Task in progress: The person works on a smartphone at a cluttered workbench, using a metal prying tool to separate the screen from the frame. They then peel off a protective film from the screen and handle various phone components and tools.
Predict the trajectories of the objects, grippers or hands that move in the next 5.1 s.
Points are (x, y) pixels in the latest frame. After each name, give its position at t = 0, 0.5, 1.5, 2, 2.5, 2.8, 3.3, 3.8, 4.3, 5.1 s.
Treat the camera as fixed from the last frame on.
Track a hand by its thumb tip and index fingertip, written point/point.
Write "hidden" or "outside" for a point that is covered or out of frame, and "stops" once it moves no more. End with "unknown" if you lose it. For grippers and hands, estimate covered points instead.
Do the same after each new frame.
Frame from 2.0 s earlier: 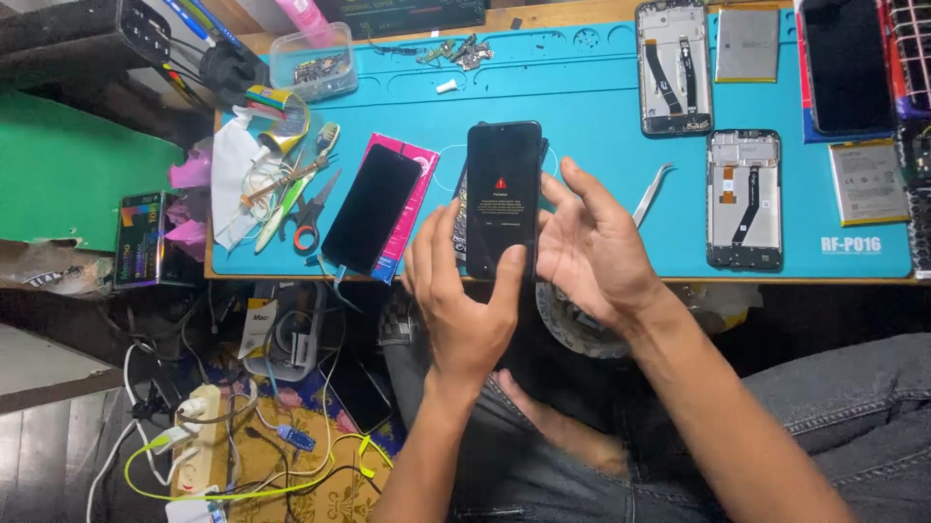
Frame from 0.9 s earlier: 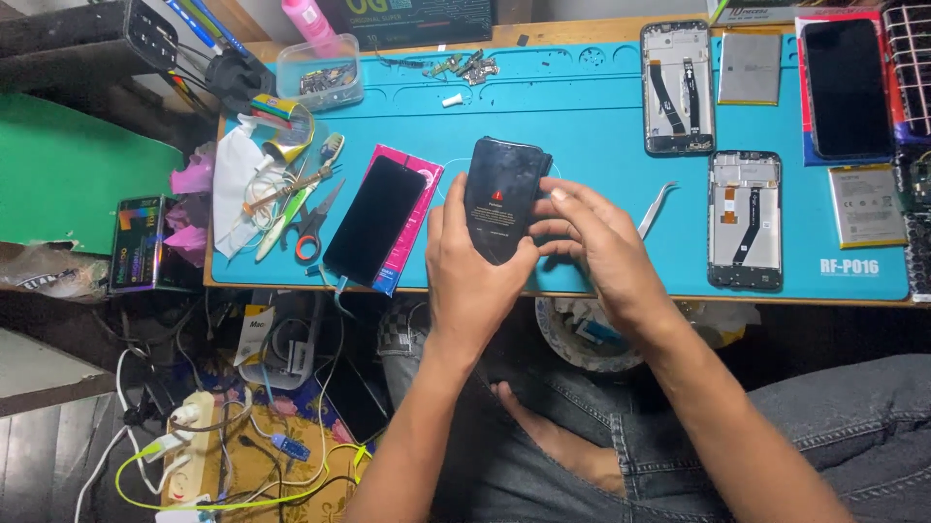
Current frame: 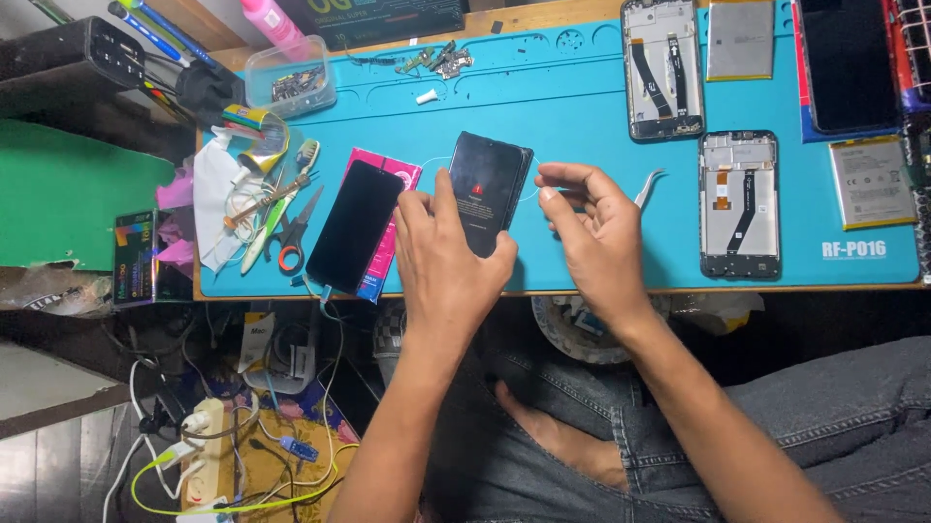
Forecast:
black smartphone with loose screen: (487, 196) (477, 204) (453, 224) stops
left hand: (497, 239)/(442, 174) (498, 257)/(432, 197) (484, 274)/(408, 230) (488, 274)/(409, 235) (487, 279)/(401, 235) (485, 277)/(400, 234) (486, 278)/(415, 229) (488, 279)/(434, 232) stops
right hand: (540, 191)/(539, 169) (520, 191)/(524, 160) (737, 184)/(724, 157) (838, 193)/(813, 180) (558, 216)/(539, 217) (538, 212)/(522, 210) (528, 223)/(511, 224) stops

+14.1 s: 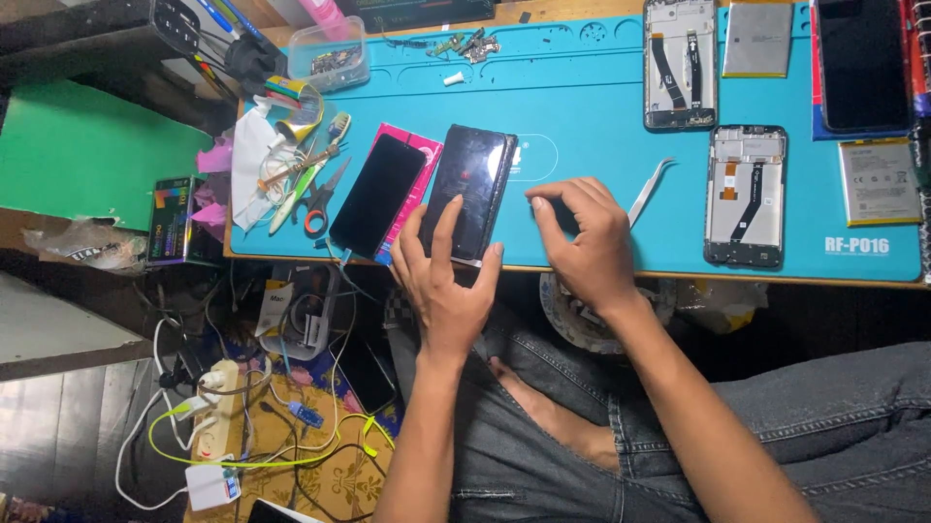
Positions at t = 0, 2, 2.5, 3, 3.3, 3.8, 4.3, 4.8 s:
right hand: (541, 195)/(526, 197) (576, 195)/(558, 212) unknown

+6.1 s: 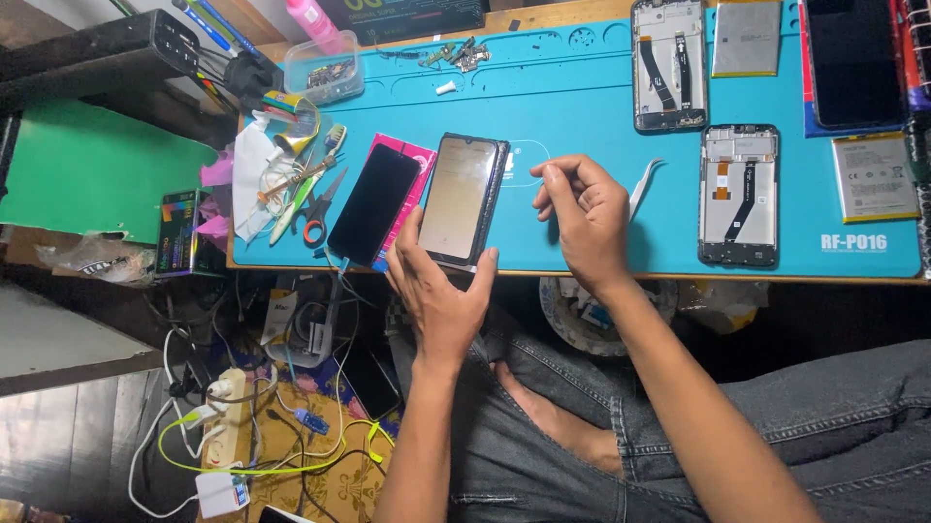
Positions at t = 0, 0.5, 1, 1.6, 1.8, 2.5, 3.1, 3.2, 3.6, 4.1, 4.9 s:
phone frame with orange and black flex cables: (739, 195) (739, 195) (739, 195) (739, 195) (739, 195) (776, 180) (751, 219) (738, 223) (766, 217) (733, 298) (648, 273)
curved metal tweezers: (640, 190) (640, 190) (640, 190) (640, 190) (640, 190) (638, 187) (611, 208) stops
left hand: (491, 253)/(417, 208) (491, 255)/(413, 210) (481, 255)/(397, 207) (656, 238)/(639, 199) (656, 205)/(635, 178) (635, 195)/(631, 190) (759, 205)/(775, 160) (748, 208)/(773, 172) (773, 239)/(786, 239) (684, 260)/(692, 244) (668, 375)/(622, 315)
right hand: (548, 167)/(531, 174) (549, 167)/(530, 173) (547, 161)/(527, 164) (733, 207)/(790, 160) (701, 223)/(795, 156) (769, 214)/(845, 132) (826, 178)/(745, 179) (818, 183)/(733, 192) (850, 181)/(754, 187) (868, 246)/(717, 255) (674, 262)/(679, 196)

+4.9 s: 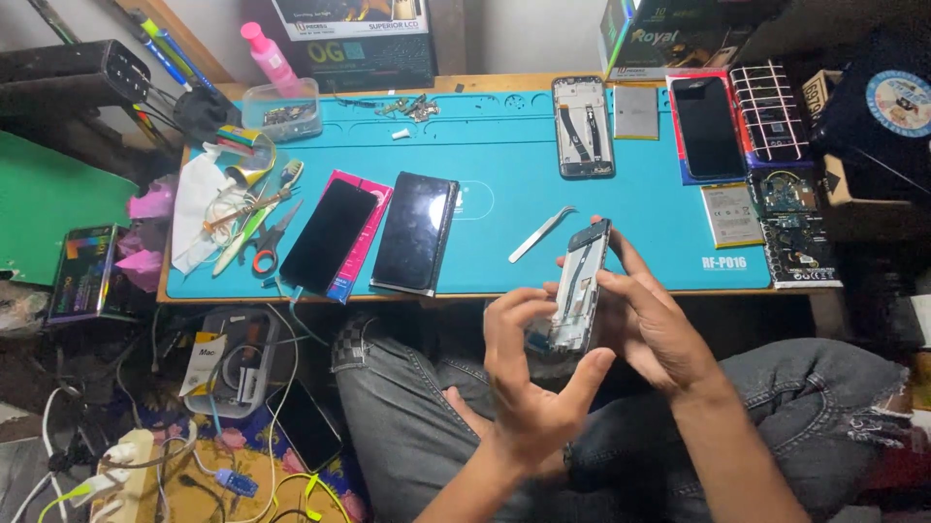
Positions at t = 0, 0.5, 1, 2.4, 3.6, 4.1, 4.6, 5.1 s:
phone frame with orange and black flex cables: (579, 288) (587, 268) (615, 248) (657, 250) (642, 243) (644, 252) (632, 265) (640, 239)
curved metal tweezers: (538, 235) (538, 235) (538, 235) (538, 235) (551, 229) (583, 246) (605, 255) (541, 231)
left hand: (607, 352)/(567, 307) (613, 295)/(595, 262) (649, 270)/(641, 241) (721, 330)/(688, 247) (566, 240)/(558, 222) (592, 244)/(598, 228) (622, 251)/(620, 246) (546, 234)/(549, 222)
right hand: (600, 271)/(597, 223) (606, 258)/(605, 191) (645, 242)/(641, 178) (688, 237)/(677, 178) (689, 224)/(663, 183) (675, 214)/(632, 215) (663, 225)/(629, 238) (680, 229)/(655, 188)

